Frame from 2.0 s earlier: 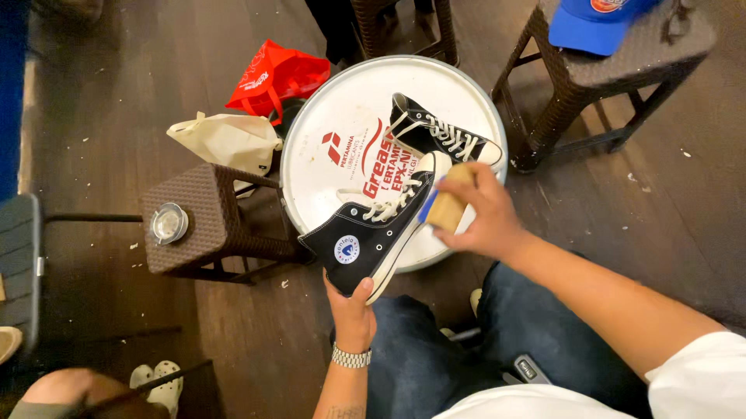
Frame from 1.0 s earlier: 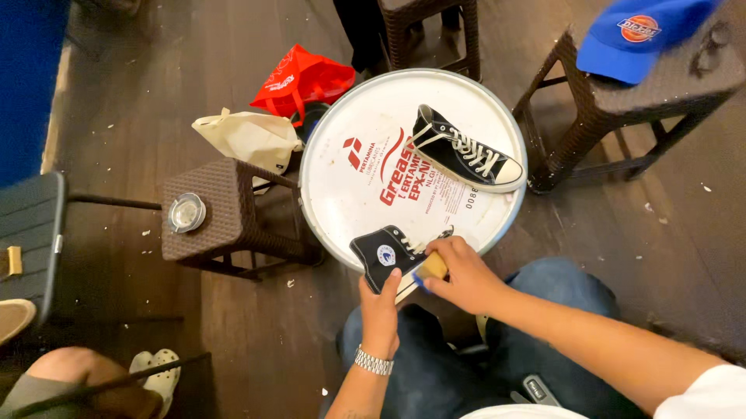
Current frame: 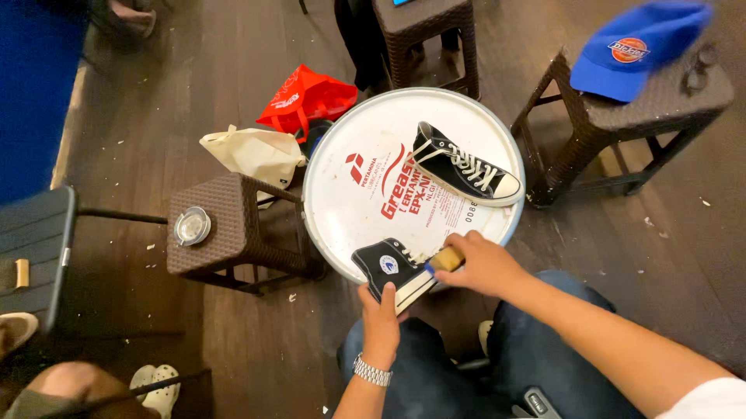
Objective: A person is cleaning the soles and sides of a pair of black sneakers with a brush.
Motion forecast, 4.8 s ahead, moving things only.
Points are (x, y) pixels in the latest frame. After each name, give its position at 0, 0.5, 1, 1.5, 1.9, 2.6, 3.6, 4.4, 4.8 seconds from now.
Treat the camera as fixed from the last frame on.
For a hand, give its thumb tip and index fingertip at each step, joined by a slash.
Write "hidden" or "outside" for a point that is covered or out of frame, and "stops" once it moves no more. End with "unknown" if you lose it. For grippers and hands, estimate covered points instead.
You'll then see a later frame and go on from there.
wooden brush with blue bristles: (444, 261) (445, 257) (441, 263) (434, 267) (453, 248) (439, 261) (455, 252) (465, 252) (474, 239)
left hand: (391, 285)/(380, 279) (386, 282)/(372, 278) (386, 282)/(375, 279) (384, 282)/(374, 280) (382, 280)/(366, 280) (397, 285)/(359, 263) (401, 289)/(370, 261) (408, 289)/(359, 263) (399, 292)/(357, 262)
right hand: (432, 281)/(439, 254) (435, 272)/(448, 248) (432, 275)/(450, 251) (429, 277)/(445, 251) (438, 265)/(456, 244) (431, 278)/(435, 250) (442, 269)/(455, 250) (451, 274)/(459, 250) (469, 261)/(469, 239)

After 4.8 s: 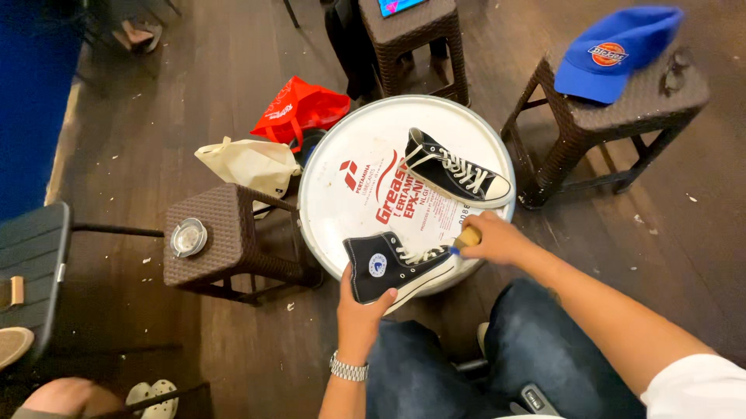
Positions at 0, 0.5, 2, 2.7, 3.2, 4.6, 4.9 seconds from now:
black high-top sneaker: (396, 269) (394, 264) (388, 279) (397, 284) (391, 283) stops
wooden brush with blue bristles: (466, 239) (474, 220) (425, 279) (442, 249) (435, 259) (433, 276) (430, 280)
left hand: (394, 291)/(353, 264) (388, 288)/(345, 260) (382, 285)/(358, 259) (422, 310)/(384, 273) (424, 306)/(380, 272) (401, 292)/(383, 275) (393, 292)/(376, 274)
right hand: (462, 261)/(462, 239) (472, 232)/(470, 214) (425, 293)/(421, 264) (433, 255)/(440, 241) (428, 276)/(426, 248) (429, 307)/(414, 256) (425, 322)/(407, 278)

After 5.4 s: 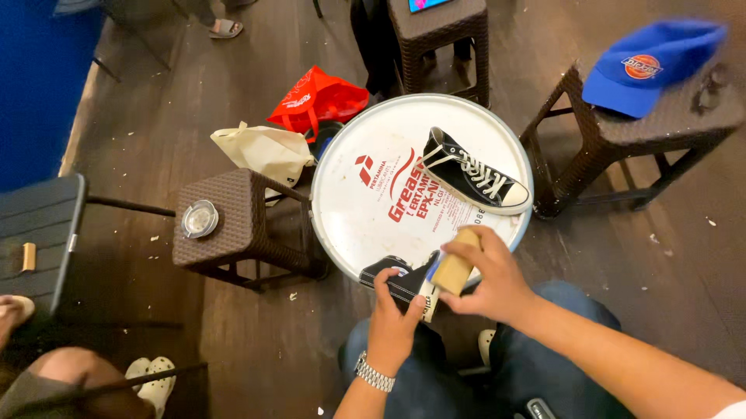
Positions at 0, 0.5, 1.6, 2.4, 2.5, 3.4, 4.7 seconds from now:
wooden brush with blue bristles: (452, 264) (449, 280) (453, 267) (450, 274) (447, 284) (445, 298) (448, 280)
right hand: (439, 294)/(445, 249) (438, 312)/(437, 264) (442, 308)/(437, 263) (440, 318)/(433, 273) (439, 312)/(438, 266) (442, 324)/(434, 280) (439, 311)/(438, 268)

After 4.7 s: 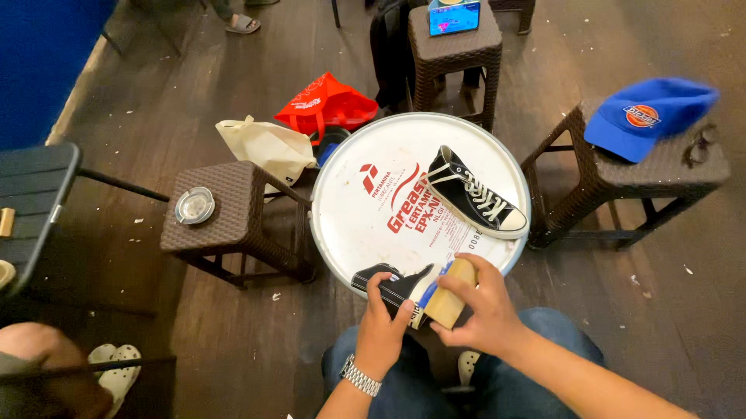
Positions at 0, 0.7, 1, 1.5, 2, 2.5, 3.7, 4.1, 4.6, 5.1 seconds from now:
wooden brush with blue bristles: (448, 293) (432, 330) (430, 316) (427, 331) (445, 295) (451, 285) (437, 316) (432, 323) (418, 340) (441, 290)
right hand: (434, 324)/(439, 280) (425, 359)/(422, 320) (426, 345)/(430, 297) (419, 364)/(415, 317) (433, 335)/(431, 289) (439, 316)/(441, 276) (431, 355)/(426, 309) (421, 355)/(425, 306) (418, 373)/(412, 329) (432, 310)/(435, 276)

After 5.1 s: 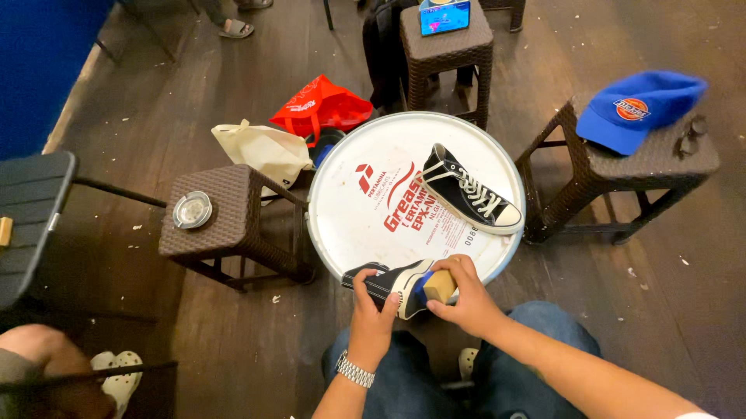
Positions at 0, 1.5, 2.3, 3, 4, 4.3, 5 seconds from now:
wooden brush with blue bristles: (437, 286) (441, 281) (440, 293) (437, 302) (429, 319) (424, 317) (422, 327)
right hand: (429, 307)/(431, 273) (436, 298)/(436, 262) (434, 312)/(434, 273) (433, 319)/(435, 275) (424, 348)/(423, 312) (422, 344)/(420, 313) (420, 351)/(419, 302)

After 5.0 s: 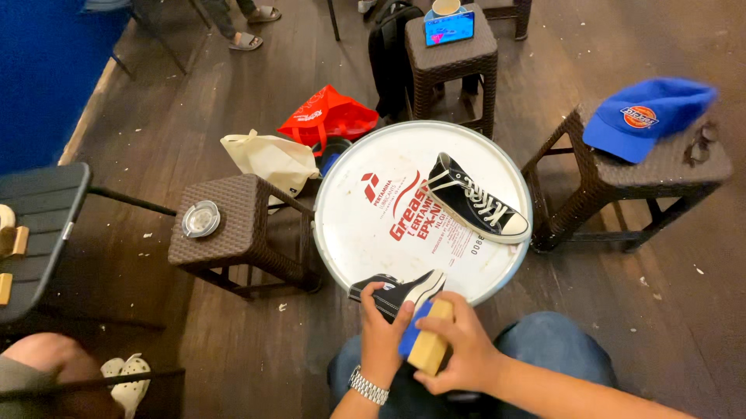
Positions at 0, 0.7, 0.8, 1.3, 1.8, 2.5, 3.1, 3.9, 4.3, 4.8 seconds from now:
wooden brush with blue bristles: (428, 336) (448, 294) (438, 315) (432, 331) (436, 328) (448, 286) (446, 298) (450, 285) (448, 292) (446, 308)
right hand: (426, 361)/(425, 311) (437, 322)/(442, 284) (431, 339)/(434, 293) (433, 362)/(429, 307) (432, 366)/(426, 313) (439, 311)/(442, 275) (440, 318)/(443, 277) (443, 302)/(445, 272) (442, 317)/(442, 279) (443, 341)/(439, 301)

